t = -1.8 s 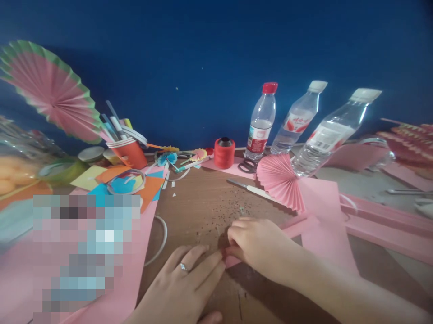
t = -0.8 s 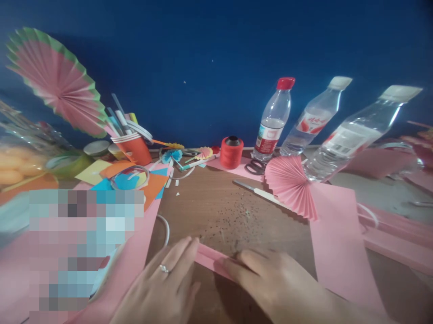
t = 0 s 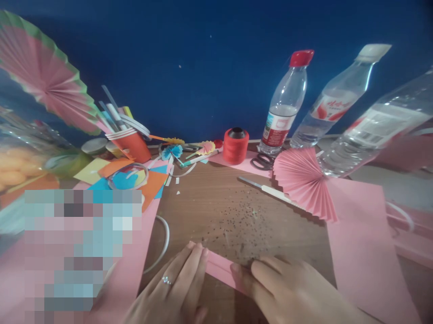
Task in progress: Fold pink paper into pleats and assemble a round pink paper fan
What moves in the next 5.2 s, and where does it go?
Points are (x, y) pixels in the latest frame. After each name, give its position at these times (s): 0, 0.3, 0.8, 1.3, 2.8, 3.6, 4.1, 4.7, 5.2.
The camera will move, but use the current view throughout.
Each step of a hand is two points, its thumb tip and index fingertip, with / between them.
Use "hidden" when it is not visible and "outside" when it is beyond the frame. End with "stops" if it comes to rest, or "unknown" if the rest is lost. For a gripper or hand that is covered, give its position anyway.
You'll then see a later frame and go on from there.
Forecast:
folded pink paper strip: (233, 274) (233, 275) (236, 264) (233, 256) (237, 229) (237, 229) (241, 228) (237, 231) (234, 230)
left hand: (192, 292)/(209, 255) (193, 293)/(210, 255) (192, 296)/(212, 259) (198, 292)/(214, 252) (218, 258)/(229, 225) (220, 257)/(228, 223) (218, 259)/(237, 225) (217, 260)/(232, 226) (210, 260)/(227, 223)
right hand: (254, 274)/(260, 290) (259, 285)/(241, 273) (261, 274)/(245, 265) (248, 259)/(251, 265) (249, 224)/(247, 228) (256, 220)/(251, 227) (257, 219)/(256, 223) (275, 224)/(272, 231) (295, 223)/(290, 235)

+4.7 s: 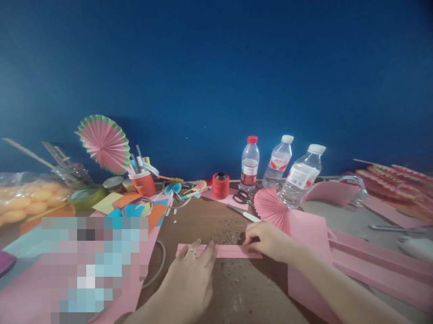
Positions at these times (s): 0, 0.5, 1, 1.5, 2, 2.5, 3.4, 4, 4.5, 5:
left hand: (204, 275)/(218, 248) (199, 276)/(214, 246) (203, 276)/(219, 250) (189, 272)/(197, 246) (186, 254)/(187, 259) (192, 252)/(197, 258) (207, 261)/(209, 245) (206, 256)/(208, 255) (195, 259)/(201, 265) (199, 260)/(204, 271)
right hand: (249, 246)/(247, 251) (263, 244)/(259, 254) (236, 256)/(224, 246) (239, 252)/(247, 258) (247, 245)/(253, 252) (238, 249)/(239, 252) (243, 246)/(234, 243) (238, 249)/(231, 245) (241, 250)/(243, 259) (242, 252)/(239, 259)

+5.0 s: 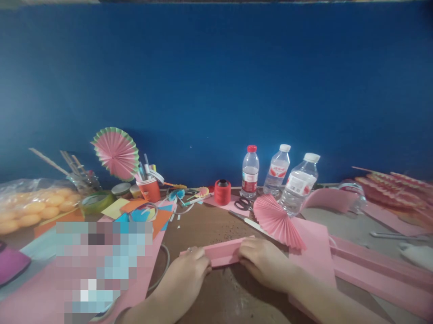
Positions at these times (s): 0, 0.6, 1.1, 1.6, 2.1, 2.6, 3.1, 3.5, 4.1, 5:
folded pink paper strip: (225, 253) (230, 267) (234, 269) (237, 262) (254, 272) (254, 271) (271, 286) (271, 286) (269, 288) (253, 295)
left hand: (202, 265)/(207, 276) (222, 288)/(225, 297) (225, 305)/(236, 291) (220, 299)/(228, 293) (220, 298)/(238, 291) (221, 296)/(232, 283) (219, 292)/(227, 299) (220, 319)/(225, 301) (225, 307)/(228, 296) outside/(219, 300)
right hand: (243, 257)/(240, 264) (239, 272)/(233, 277) (236, 287)/(233, 290) (224, 309)/(222, 320) (230, 311)/(228, 320) (229, 301)/(228, 311) (228, 302)/(232, 312) (232, 304)/(233, 312) (240, 301)/(242, 306) (248, 294)/(249, 306)

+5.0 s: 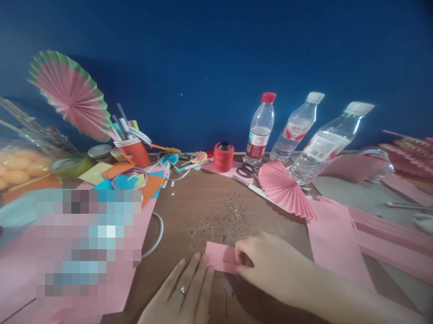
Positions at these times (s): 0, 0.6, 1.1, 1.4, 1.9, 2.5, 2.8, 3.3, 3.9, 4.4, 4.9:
folded pink paper strip: (254, 265) (224, 261) (221, 259) (219, 256) (219, 256) (220, 258) (220, 258) (225, 254) stops
left hand: (191, 297)/(216, 269) (202, 242)/(199, 218) (200, 243)/(199, 217) (199, 246)/(199, 219) (199, 245)/(200, 218) (202, 245)/(200, 217) (202, 247)/(207, 236) (206, 234)/(213, 220) (208, 233)/(213, 216) (208, 234)/(211, 217) (211, 238)/(213, 216)
right hand: (248, 264)/(249, 274) (223, 278)/(225, 278) (220, 283)/(221, 280) (214, 302)/(223, 282) (214, 305)/(220, 282) (220, 294)/(229, 289) (223, 290)/(230, 294) (221, 277)/(218, 255) (228, 279)/(224, 282) (234, 288)/(233, 286) (242, 318)/(245, 306)

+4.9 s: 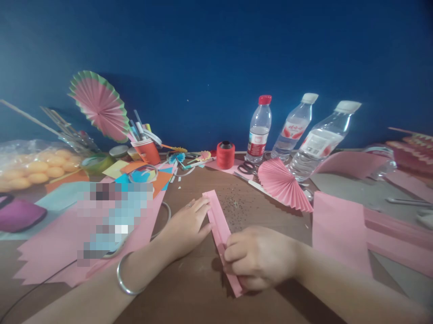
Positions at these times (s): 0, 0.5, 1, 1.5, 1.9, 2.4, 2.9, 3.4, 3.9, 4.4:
folded pink paper strip: (223, 238) (223, 238) (224, 238) (223, 238) (224, 238) (224, 237) (225, 237) (224, 237) (221, 234) (232, 237)
left hand: (211, 224)/(214, 206) (214, 230)/(214, 207) (211, 230)/(214, 208) (211, 216)/(213, 208) (214, 227)/(212, 206) (219, 240)/(214, 209) (224, 258)/(221, 230) (212, 228)/(216, 209) (207, 246)/(202, 252) (219, 262)/(229, 258)
right hand: (235, 287)/(239, 279) (228, 266)/(223, 266) (220, 259)/(224, 257) (220, 266)/(224, 259) (224, 275)/(221, 248) (229, 273)/(223, 246) (237, 239)/(226, 241) (234, 248)/(225, 248) (244, 228)/(246, 235) (241, 227)/(250, 222)

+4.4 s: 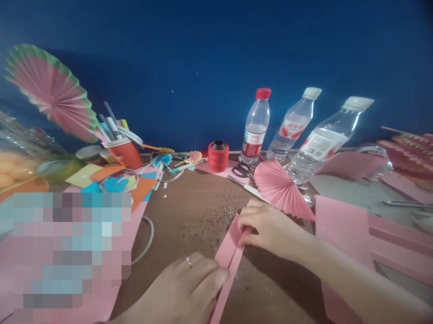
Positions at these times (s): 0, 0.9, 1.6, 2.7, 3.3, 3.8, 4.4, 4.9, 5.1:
left hand: (213, 295)/(226, 288) (214, 301)/(240, 277) (214, 296)/(237, 278) (221, 308)/(240, 276) (222, 314)/(235, 266) (220, 318)/(235, 260) outside/(223, 260) outside/(231, 259) outside/(229, 266)
right hand: (238, 245)/(249, 239) (248, 221)/(240, 220) (245, 221)/(240, 218) (240, 245)/(246, 216) (246, 207)/(244, 208) (223, 236)/(223, 215) (231, 285)/(222, 211) outside/(209, 242) outside/(205, 246)

